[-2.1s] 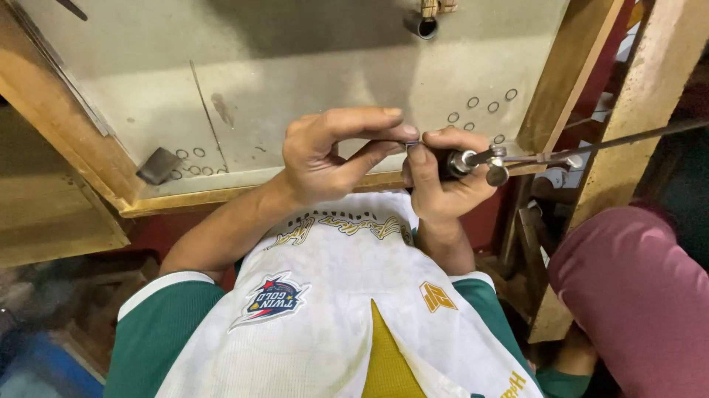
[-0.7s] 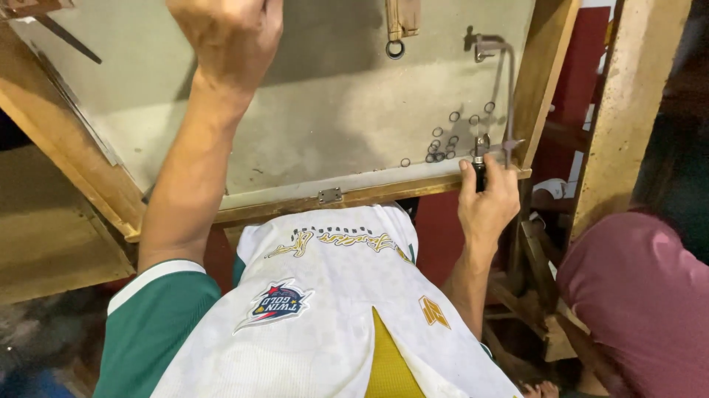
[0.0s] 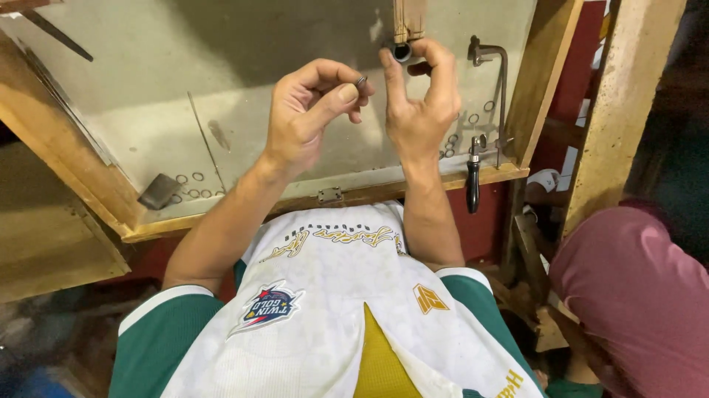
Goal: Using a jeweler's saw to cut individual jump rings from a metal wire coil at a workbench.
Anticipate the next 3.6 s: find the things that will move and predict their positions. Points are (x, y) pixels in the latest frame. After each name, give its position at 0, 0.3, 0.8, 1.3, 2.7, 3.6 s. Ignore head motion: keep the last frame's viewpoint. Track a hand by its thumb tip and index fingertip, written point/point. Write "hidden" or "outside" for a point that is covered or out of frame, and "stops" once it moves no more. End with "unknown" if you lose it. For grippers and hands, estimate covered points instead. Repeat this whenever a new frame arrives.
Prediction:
dark metal wire coil: (402, 52) (410, 81) (406, 147) (411, 151) (408, 160) (404, 156)
small metal jump ring: (361, 82) (367, 87) (381, 131) hidden hidden hidden
left hand: (353, 91)/(357, 85) (357, 97)/(360, 87) (376, 144)/(379, 133) (378, 156)/(378, 142) (371, 158)/(374, 154) (369, 157)/(371, 154)
right hand: (388, 55)/(408, 48) (406, 92)/(409, 65) (395, 152)/(407, 126) (392, 157)/(411, 130) (384, 169)/(399, 144) (383, 163)/(394, 137)

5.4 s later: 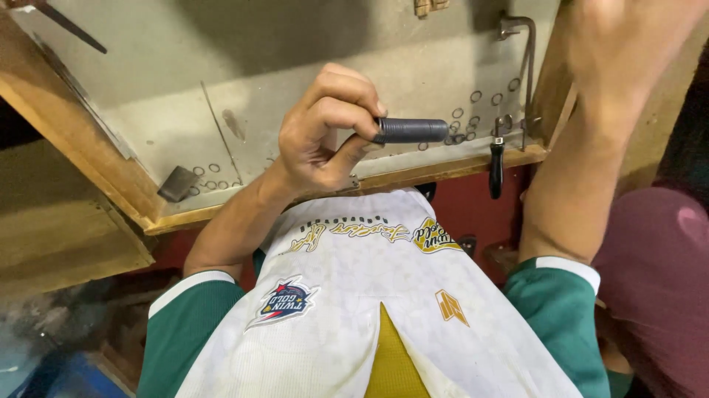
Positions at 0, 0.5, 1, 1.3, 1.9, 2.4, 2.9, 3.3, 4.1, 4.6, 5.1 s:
dark metal wire coil: (411, 130) (405, 123) (406, 112) (419, 103) (428, 103) (431, 95) (429, 93) (428, 93) (421, 93) stops
long thin metal file: hidden hidden hidden (661, 138) (514, 231) (513, 224) stops
left hand: (371, 135)/(373, 132) (366, 129)/(364, 123) (369, 118)/(365, 113) (383, 111)/(381, 103) (388, 114)/(387, 104) (392, 109)/(393, 101) (391, 109)/(392, 101) stops

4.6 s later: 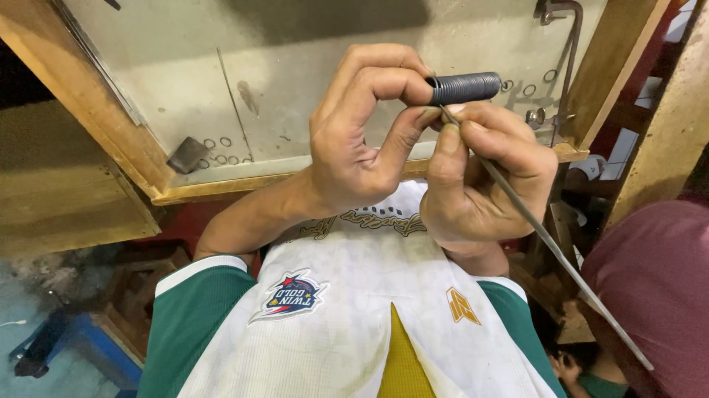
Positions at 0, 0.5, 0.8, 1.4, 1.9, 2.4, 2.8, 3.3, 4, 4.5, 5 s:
dark metal wire coil: (464, 88) (463, 89) (457, 86) (453, 106) (459, 149) (442, 177) (439, 177) (440, 156) (437, 158) (430, 170) (435, 172)
long thin metal file: (545, 235) (545, 236) (543, 236) (584, 224) (585, 202) (567, 217) (561, 214) (549, 178) (547, 180) (564, 205) (568, 209)
left hand: (425, 102)/(425, 95) (425, 104)/(423, 94) (421, 100)/(419, 94) (422, 106)/(420, 100) (446, 131)/(445, 122) (431, 151)/(438, 146) (427, 150)/(436, 146) (444, 134)/(446, 126) (442, 134)/(446, 126) (428, 136)/(436, 135) (431, 136)/(433, 134)
right hand: (456, 128)/(480, 134) (452, 127)/(478, 132) (444, 120)/(464, 125) (533, 133)/(540, 134) (531, 135)/(525, 119) (507, 150)/(509, 136) (499, 150)/(502, 135) (486, 131)/(503, 110) (482, 132)/(500, 110) (480, 148)/(500, 127) (479, 149)/(492, 130)

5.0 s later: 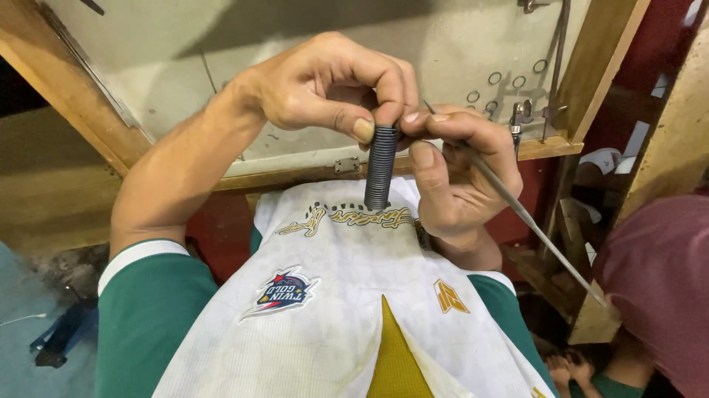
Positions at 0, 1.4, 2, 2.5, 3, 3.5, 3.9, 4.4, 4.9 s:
dark metal wire coil: (381, 168) (385, 139) (386, 136) (379, 135) (380, 122) (451, 63) (433, 66) (421, 13) outside
long thin metal file: (514, 205) (484, 148) (512, 132) hidden hidden hidden hidden hidden hidden
left hand: (371, 132)/(381, 130) (388, 115)/(391, 106) (386, 111)/(386, 101) (378, 111)/(377, 104) (376, 99)/(377, 92) (386, 12)/(383, 5) unknown
right hand: (425, 144)/(439, 124) (413, 112)/(437, 88) (486, 85)/(454, 57) unknown

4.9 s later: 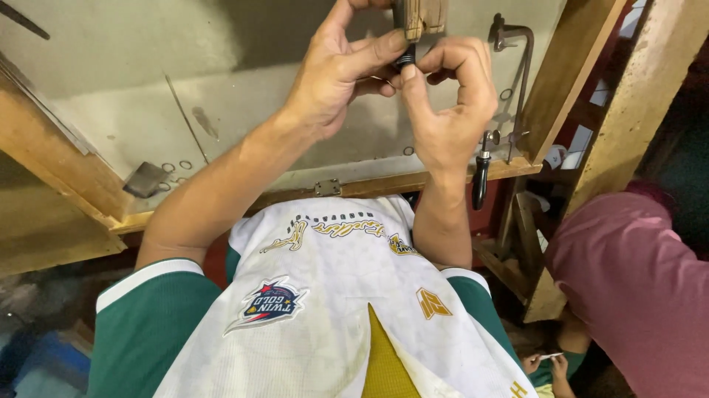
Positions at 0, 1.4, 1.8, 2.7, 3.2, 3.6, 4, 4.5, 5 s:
jeweler's saw with black handle: (521, 106) (521, 106) (521, 106) (526, 105) (565, 119) (497, 95) (479, 82) (488, 82) (431, 112)
dark metal wire coil: (402, 40) (394, 36) (392, 35) (398, 23) (402, 18) (399, 17) (397, 19) (396, 20) (401, 26)
left hand: (405, 44)/(386, 10) (395, 48)/(388, 46) (393, 47)/(386, 46) (409, 54)/(400, 10) (414, 51)/(406, 5) (406, 48)/(411, 2) stops
right hand: (415, 64)/(424, 74) (423, 48)/(432, 54) (422, 47)/(432, 53) (481, 151)/(507, 142) (487, 162)/(501, 162) (435, 125)/(443, 91) (426, 110)/(433, 79) (421, 116)/(425, 85) (401, 117)/(424, 85)

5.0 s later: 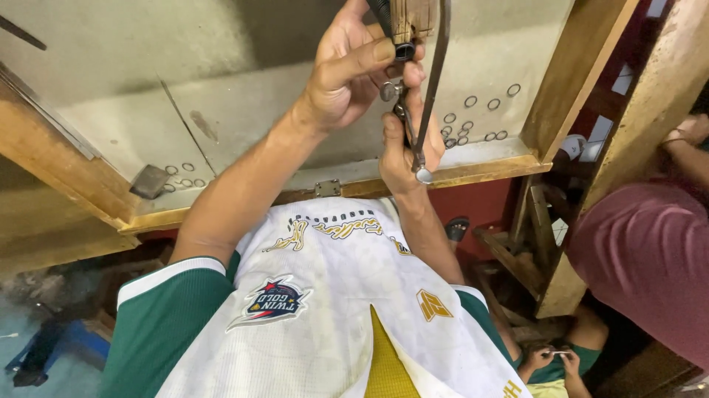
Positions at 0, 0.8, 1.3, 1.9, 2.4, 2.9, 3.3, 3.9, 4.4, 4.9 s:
jeweler's saw with black handle: (428, 111) (419, 111) (422, 112) (423, 110) (419, 113) (421, 125) (416, 122) (419, 109) (414, 134) (419, 118)
dark metal wire coil: (389, 24) (388, 28) (390, 28) (393, 29) (401, 37) (405, 42) (403, 47) (402, 42) (400, 45) (399, 34)
left hand: (392, 49)/outside (390, 47)/outside (390, 47)/outside (391, 44)/outside (395, 39)/(401, 6) (391, 46)/(413, 48) (390, 44)/(407, 48) (389, 42)/(402, 39) (388, 44)/(410, 47) (387, 39)/outside
right hand: (393, 118)/(416, 84) (390, 122)/(411, 94) (399, 135)/(414, 100) (396, 137)/(412, 103) (397, 135)/(413, 104) (398, 149)/(412, 116) (396, 141)/(409, 113) (394, 137)/(406, 107) (396, 156)/(408, 126) (395, 146)/(407, 115)

